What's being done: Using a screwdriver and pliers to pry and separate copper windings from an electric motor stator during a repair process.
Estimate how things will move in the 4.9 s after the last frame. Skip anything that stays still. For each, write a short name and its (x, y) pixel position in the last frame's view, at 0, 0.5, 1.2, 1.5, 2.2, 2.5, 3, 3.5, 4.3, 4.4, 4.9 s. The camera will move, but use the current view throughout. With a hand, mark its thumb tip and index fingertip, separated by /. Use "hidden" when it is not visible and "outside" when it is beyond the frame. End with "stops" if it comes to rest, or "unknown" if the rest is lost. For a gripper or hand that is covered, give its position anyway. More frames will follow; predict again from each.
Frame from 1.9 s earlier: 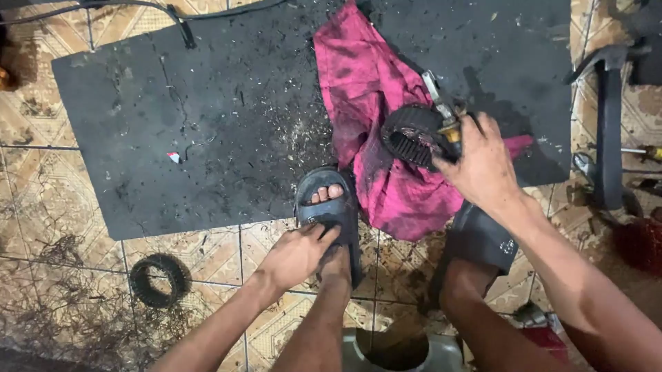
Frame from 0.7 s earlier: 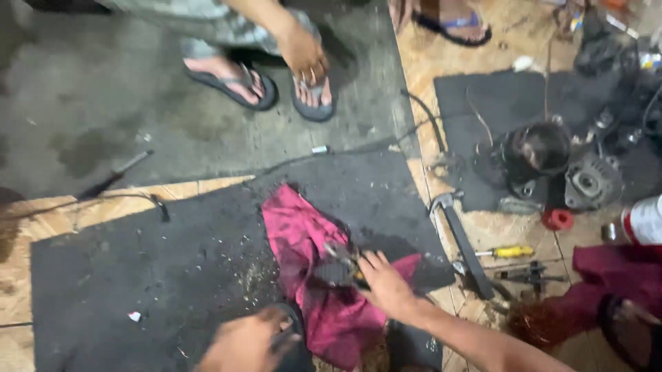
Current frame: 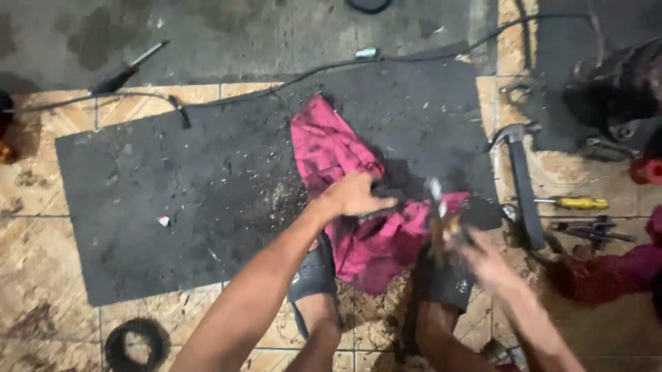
yellow-handled pliers: (441, 219) (399, 238) (387, 230) (395, 238) (404, 242) (400, 231) (393, 234) (395, 243) (387, 236) (384, 236) (394, 243)
left hand: (393, 210)/(378, 200) (391, 195)/(380, 200) (394, 190)/(384, 193) (395, 194)/(383, 197) (402, 193)/(390, 191) (407, 195)/(390, 199) (398, 184)/(379, 195) (391, 189)/(380, 193) (391, 191)/(378, 193) (389, 188)/(374, 189) (387, 191)/(373, 195)
right hand: (450, 239)/(443, 242) (411, 249)/(407, 234) (381, 241)/(385, 239) (395, 262)/(399, 249) (399, 259)/(402, 249) (388, 239)/(388, 237) (386, 245)/(393, 244) (409, 265)/(403, 247) (382, 256)/(388, 248) (381, 257)/(387, 248) (397, 254)/(397, 254)

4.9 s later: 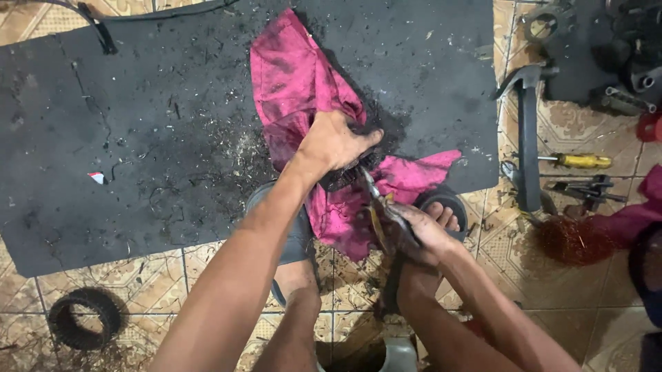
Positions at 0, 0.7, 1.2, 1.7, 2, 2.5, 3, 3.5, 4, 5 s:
black slotted motor stator: (350, 157) (345, 161) (337, 154) (340, 156) (334, 153) (335, 149) (334, 148) (338, 149) (332, 149) (326, 149)
yellow-handled pliers: (380, 203) (369, 195) (370, 189) (374, 192) (372, 192) (381, 196) (370, 197) (390, 209) (382, 199) (380, 187)
left hand: (377, 142)/(358, 146) (369, 145)/(354, 152) (349, 117)/(345, 133) (360, 126)/(348, 130) (353, 118)/(340, 125) (354, 122)/(346, 126) (356, 116)/(343, 122) (361, 123)/(351, 133) (346, 122)/(340, 130) (337, 115)/(329, 125)
right hand: (382, 215)/(381, 215) (357, 212)/(367, 209) (360, 203)/(370, 205) (367, 205)/(376, 211) (376, 211)/(382, 203) (366, 207)/(373, 195) (388, 215)/(376, 197) (385, 229)/(392, 234) (371, 212)/(380, 203) (404, 206)/(395, 186)

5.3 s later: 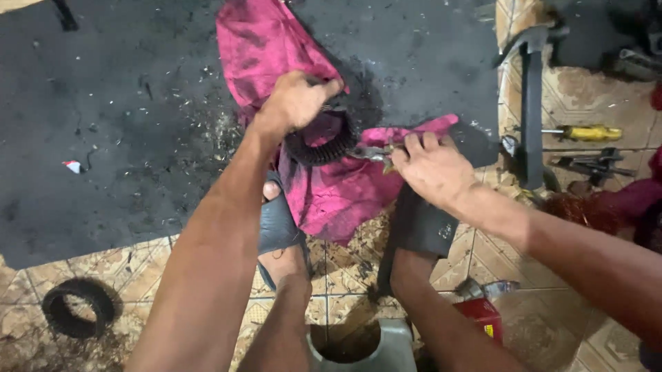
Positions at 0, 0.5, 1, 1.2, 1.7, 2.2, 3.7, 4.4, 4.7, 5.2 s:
black slotted motor stator: (319, 127) (321, 127) (322, 129) (323, 128) (331, 125) (324, 125) (313, 112) (315, 112) (347, 115) (326, 114)
yellow-handled pliers: (386, 156) (366, 172) (362, 183) (367, 174) (364, 170) (369, 202) (394, 220) (399, 202) (385, 195) (382, 192)
left hand: (343, 89)/(332, 102) (336, 91)/(330, 105) (342, 93)/(336, 110) (347, 94)/(340, 111) (352, 88)/(345, 100) (343, 77)/(340, 90) (84, 203)/(85, 191) (304, 128)/(265, 110) (347, 131)/(328, 110) (322, 131)/(314, 116)
right hand: (407, 166)/(406, 157) (363, 197)/(373, 201) (363, 207)/(365, 204) (375, 183)/(368, 183) (358, 188)/(360, 189) (369, 223)/(369, 223) (401, 242)/(393, 229) (399, 226)/(397, 217) (385, 213)/(375, 205) (380, 208)/(389, 220)

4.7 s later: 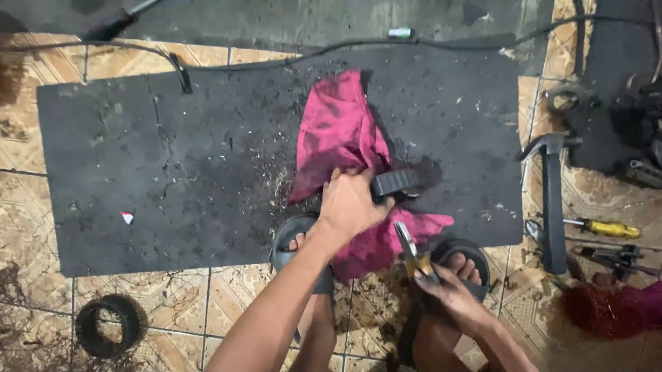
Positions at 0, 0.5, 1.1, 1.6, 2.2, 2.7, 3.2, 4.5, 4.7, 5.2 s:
black slotted motor stator: (391, 185) (373, 182) (382, 182) (373, 189) (349, 199) (365, 188) stops
yellow-handled pliers: (416, 259) (412, 257) (401, 240) (396, 239) (421, 242) (404, 241) (402, 237) (411, 230) (404, 240) (427, 229)
left hand: (391, 198)/(375, 179) (370, 196)/(362, 182) (398, 181)/(378, 187) (378, 167)/(375, 191) (320, 174)/(328, 192) (360, 159)/(363, 169) (377, 160)/(372, 179) (361, 159)/(361, 174) (366, 163)/(366, 178) (369, 158)/(368, 173)
right hand: (417, 276)/(405, 268) (408, 272)/(417, 285) (404, 259)/(404, 248) (382, 255)/(387, 261) (418, 238)/(413, 249) (401, 253)/(412, 255) (394, 264)/(409, 272) (404, 244)/(416, 252) (399, 254)/(415, 266) (422, 256)/(436, 252)

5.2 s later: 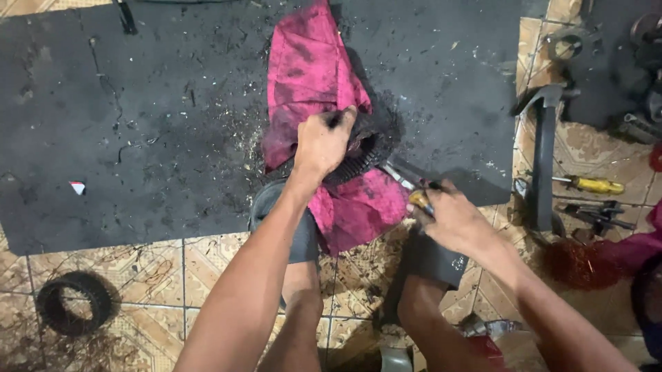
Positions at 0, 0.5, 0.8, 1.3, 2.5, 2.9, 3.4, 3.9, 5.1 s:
yellow-handled pliers: (413, 192) (406, 185) (405, 182) (411, 179) (387, 211) (387, 207) (392, 205) (395, 205) (363, 231)
left hand: (352, 115)/(350, 132) (345, 115)/(346, 136) (335, 114)/(337, 135) (342, 119)/(343, 139) (349, 120)/(353, 135) (355, 120)/(357, 137) (350, 114)/(351, 128) (365, 116)/(364, 135) (348, 114)/(349, 134)
right hand: (407, 220)/(421, 216) (406, 213)/(418, 216) (398, 212)/(420, 195) (411, 209)/(420, 205) (378, 240)/(399, 221) (379, 230)/(399, 214) (391, 239)/(398, 229) (410, 208)/(407, 223) (368, 259)/(366, 236)

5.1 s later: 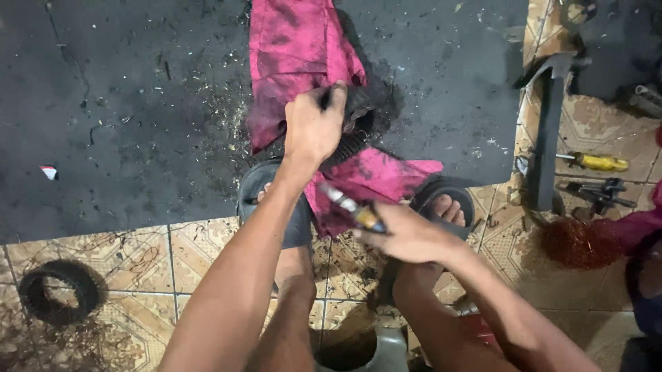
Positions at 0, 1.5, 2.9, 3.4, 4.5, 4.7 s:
black slotted motor stator: (342, 124) (377, 131) (371, 133) (376, 136) (389, 134) (382, 135)
yellow-handled pliers: (360, 213) (395, 198) (388, 202) (388, 189) (380, 190) (381, 191)
left hand: (343, 86)/(344, 108) (392, 106)/(381, 130) (384, 105)/(374, 128) (388, 116)/(377, 135) (399, 119)/(384, 130) (401, 123)/(385, 136)
right hand: (365, 242)/(363, 217) (381, 210)/(375, 211) (375, 231)/(390, 225) (398, 207)/(398, 208) (371, 213)/(384, 207) (378, 219)/(396, 189)

